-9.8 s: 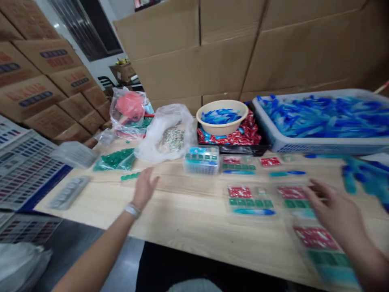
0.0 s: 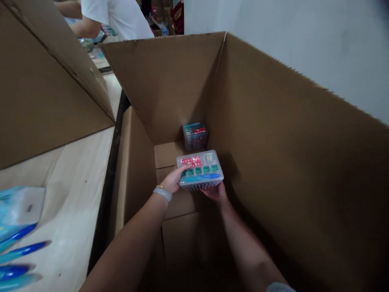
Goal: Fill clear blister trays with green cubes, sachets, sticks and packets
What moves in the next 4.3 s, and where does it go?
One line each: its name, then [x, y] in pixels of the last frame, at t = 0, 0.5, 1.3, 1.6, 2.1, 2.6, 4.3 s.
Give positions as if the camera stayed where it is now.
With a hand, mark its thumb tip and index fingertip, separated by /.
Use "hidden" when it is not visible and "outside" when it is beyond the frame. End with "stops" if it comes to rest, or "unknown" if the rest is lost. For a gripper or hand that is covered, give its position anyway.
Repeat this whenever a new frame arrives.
stack of filled blister trays: [199, 170] [196, 160] [200, 151] [187, 157] [177, 149] [177, 143] [177, 138]
left hand: [192, 166]/[195, 167] [190, 155]/[193, 157] [194, 149]/[197, 148] [184, 151]/[186, 150] unknown
right hand: [216, 177]/[207, 176] [212, 168]/[205, 168] [211, 160]/[204, 157] [202, 165]/[196, 165] [187, 161]/[185, 160] [179, 159]/[179, 158] [176, 195]/[173, 201]

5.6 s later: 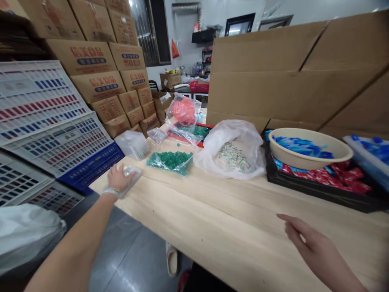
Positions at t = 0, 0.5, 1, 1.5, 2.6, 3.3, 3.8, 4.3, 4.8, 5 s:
stack of empty clear trays: [132, 144] [138, 141] [134, 139] [131, 136] [131, 127] [252, 199] [370, 256] [385, 229] outside outside
left hand: [136, 171]/[126, 163] [138, 138]/[131, 138] unknown
right hand: [288, 232]/[281, 222] [246, 192]/[242, 192] [141, 133]/[144, 133] [135, 137]/[140, 138] [137, 133]/[138, 130] [276, 207]/[272, 204] outside/[381, 275] outside outside outside

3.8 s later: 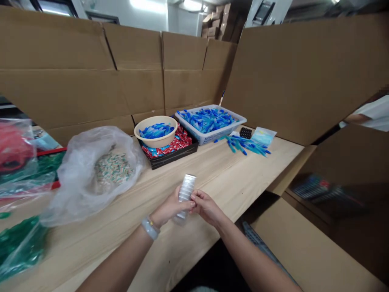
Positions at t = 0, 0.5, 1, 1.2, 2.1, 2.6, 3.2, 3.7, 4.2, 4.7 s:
stack of empty clear trays: [185, 197] [186, 173] [190, 168] [193, 169] [200, 179] [217, 189] [211, 191] [211, 174] [208, 167] [188, 176]
empty clear blister tray: hidden [213, 180] [211, 159] [212, 155] stops
empty clear blister tray: hidden hidden hidden hidden hidden hidden [224, 210] [246, 191] [246, 180] [245, 181]
left hand: [196, 203]/[193, 188] [197, 175]/[186, 166] [199, 168]/[190, 160] [203, 170]/[196, 163] [213, 181]/[202, 175] [227, 197]/[217, 186] [222, 191]/[212, 184] [212, 169]/[214, 172] [212, 160]/[211, 162] [197, 175]/[186, 172]
right hand: [193, 196]/[193, 200] [221, 171]/[223, 174] [206, 159]/[209, 154] [199, 163]/[199, 166] [233, 173]/[235, 176] [225, 181]/[224, 183] [252, 197]/[252, 203] [244, 191]/[249, 181] [227, 174]/[230, 165] [209, 158]/[210, 158]

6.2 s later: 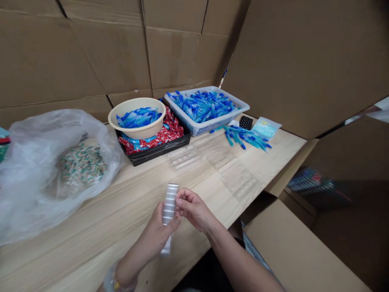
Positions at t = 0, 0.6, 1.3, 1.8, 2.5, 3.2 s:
stack of empty clear trays: [169, 216] [132, 213] [133, 224] stops
empty clear blister tray: [184, 158] [184, 158] [189, 152] [191, 181] [181, 214] [188, 176]
empty clear blister tray: hidden [195, 205] [198, 183] [196, 184] [184, 217] [219, 207]
left hand: [181, 214]/[176, 206] [145, 226]/[133, 208] [185, 163]/[182, 165] [190, 191]/[189, 196] [187, 212]/[184, 180] [199, 182]/[196, 169]
right hand: [176, 202]/[177, 201] [214, 204]/[215, 207] [214, 187]/[215, 191] [197, 180]/[195, 181] [190, 214]/[194, 216] [241, 223]/[241, 226]

